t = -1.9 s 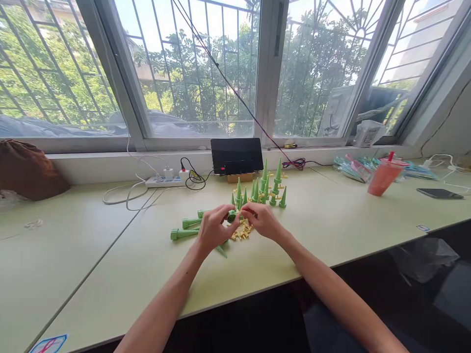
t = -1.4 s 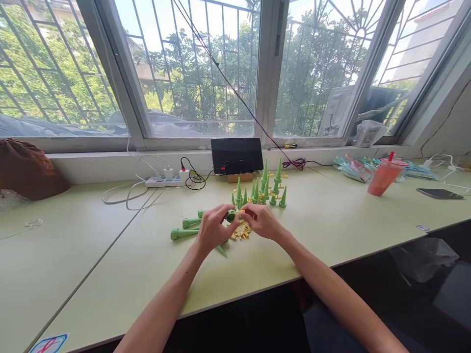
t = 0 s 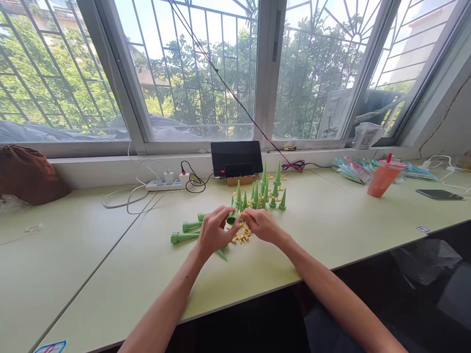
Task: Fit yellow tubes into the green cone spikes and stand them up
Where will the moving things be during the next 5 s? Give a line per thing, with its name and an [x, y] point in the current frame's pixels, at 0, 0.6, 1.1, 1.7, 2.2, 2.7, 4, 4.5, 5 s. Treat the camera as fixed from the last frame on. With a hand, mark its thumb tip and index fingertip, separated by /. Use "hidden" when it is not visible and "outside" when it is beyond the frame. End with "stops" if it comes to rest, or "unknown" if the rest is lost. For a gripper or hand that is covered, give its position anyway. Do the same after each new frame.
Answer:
green cone spike: [231, 218] [235, 209] stops
left hand: [237, 219]/[237, 215] [239, 221]/[235, 199] [239, 219]/[236, 199] [238, 221]/[238, 201] [238, 220]/[237, 202] [237, 220]/[236, 202] [237, 220]/[236, 210] [238, 221]/[237, 212] [240, 220]/[240, 213]

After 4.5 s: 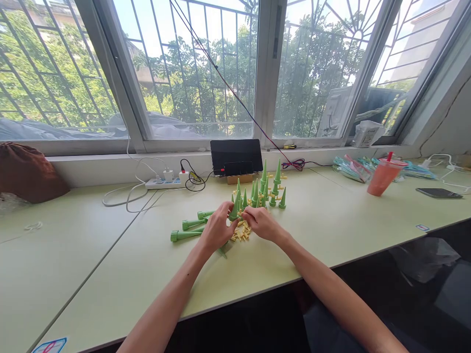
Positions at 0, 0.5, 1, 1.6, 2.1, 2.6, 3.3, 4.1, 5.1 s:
green cone spike: [234, 209] [234, 209] [234, 209] [233, 207] [234, 207] [233, 207] [234, 207] [233, 208] [257, 208]
small yellow tube: [241, 214] [241, 215] [240, 215] [240, 215] [241, 215] [240, 214] [241, 215] [240, 215] [263, 223]
right hand: [244, 213]/[250, 222] [243, 215]/[249, 220] [243, 213]/[251, 222] [243, 214]/[244, 218] [244, 213]/[251, 222] [242, 215]/[244, 219] [244, 215]/[251, 222] [243, 212]/[250, 222] [279, 193]/[276, 194]

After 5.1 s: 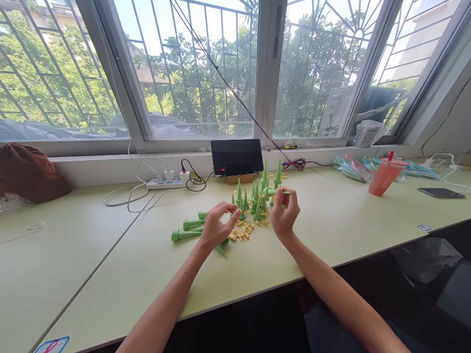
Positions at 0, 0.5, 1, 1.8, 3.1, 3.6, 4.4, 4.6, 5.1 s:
green cone spike: [278, 175] [278, 175] [281, 173] [316, 193] [308, 190] [306, 190] [300, 170] [298, 167] [292, 167]
green cone spike: [276, 188] [276, 188] [276, 188] [276, 188] [276, 188] [298, 191] [288, 189] [285, 188] [277, 187]
left hand: [240, 212]/[240, 212] [241, 213]/[240, 214] [241, 213]/[241, 216] [242, 213]/[241, 218] [255, 218]/[258, 219] [286, 194]/[289, 196] [277, 193]/[279, 188] [278, 192]/[279, 188] [283, 199]/[284, 201]
right hand: [280, 193]/[277, 193] [277, 191]/[274, 194] [276, 191]/[274, 198] [272, 196]/[271, 204] [311, 197]/[302, 191] [305, 195]/[300, 193] [294, 175]/[283, 171] [286, 172]/[276, 170] [278, 171]/[268, 172]

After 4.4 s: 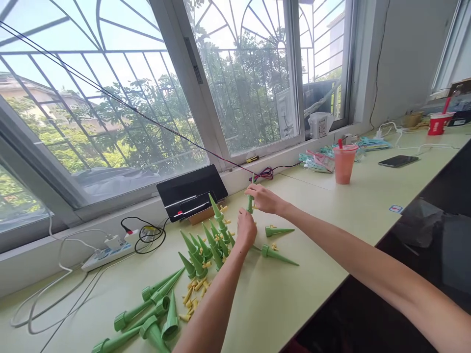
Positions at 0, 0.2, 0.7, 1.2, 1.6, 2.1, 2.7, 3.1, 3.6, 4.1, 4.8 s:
green cone spike: [251, 200] [244, 200] [234, 207] [235, 212] [235, 213] [231, 202] stops
green cone spike: [252, 218] [248, 220] [239, 222] stops
green cone spike: [277, 231] [277, 231] [277, 231] [277, 231] [277, 231] [277, 231] [277, 231] [277, 231] [273, 233] [265, 228] [253, 224]
green cone spike: [277, 255] [277, 255] [277, 255] [277, 255] [277, 255] [277, 255] [277, 255] [277, 255] [282, 259] [279, 249] [256, 232]
left hand: [246, 223]/[249, 215] [246, 223]/[247, 216] [254, 230]/[258, 230] [257, 231]/[256, 230] [258, 231]/[256, 227] [258, 233]/[256, 228] [258, 232]/[256, 228] [259, 233]/[258, 232] [270, 268]/[280, 261] [270, 256]/[280, 256] [261, 231]/[264, 231]
right hand: [257, 198]/[245, 197] [247, 198]/[236, 199] [237, 200]/[227, 205] [233, 203]/[218, 199] [234, 200]/[216, 198] [230, 201]/[213, 198] [223, 197]/[207, 183] [244, 190]/[240, 177] [279, 235]/[274, 230] [269, 227]/[271, 229] [258, 222]/[245, 213]

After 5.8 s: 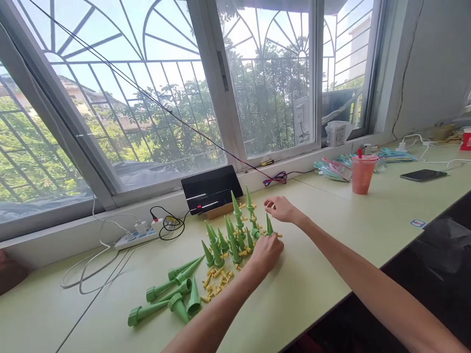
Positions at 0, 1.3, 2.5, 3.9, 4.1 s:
green cone spike: hidden hidden [195, 273] [167, 257] [168, 255]
left hand: [270, 250]/[277, 256] [235, 241]/[236, 249] [195, 273]/[196, 274] [161, 259]/[173, 261] [164, 258]/[175, 260]
right hand: [266, 209]/[264, 208] [258, 204]/[256, 205] [213, 276]/[204, 276] [188, 237]/[185, 236] [183, 239]/[186, 239]

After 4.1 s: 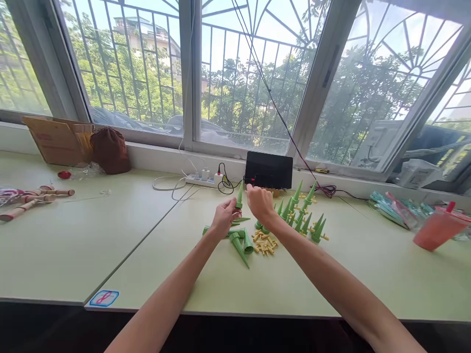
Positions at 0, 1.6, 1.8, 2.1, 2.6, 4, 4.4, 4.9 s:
green cone spike: [240, 197] [248, 206] [249, 207] [249, 208] [253, 209] stops
small yellow tube: hidden hidden hidden [254, 221] [265, 214] stops
left hand: [240, 197]/[241, 204] [251, 204]/[250, 209] [252, 205]/[252, 209] [253, 206]/[252, 210] [258, 207]/[255, 212] [266, 215]/[263, 216] stops
right hand: [250, 192]/[249, 193] [254, 239]/[251, 236] [255, 237]/[251, 237] [257, 225]/[252, 226] [267, 216]/[264, 217] [269, 214]/[267, 214] [268, 213]/[266, 215] [267, 215]/[267, 219]

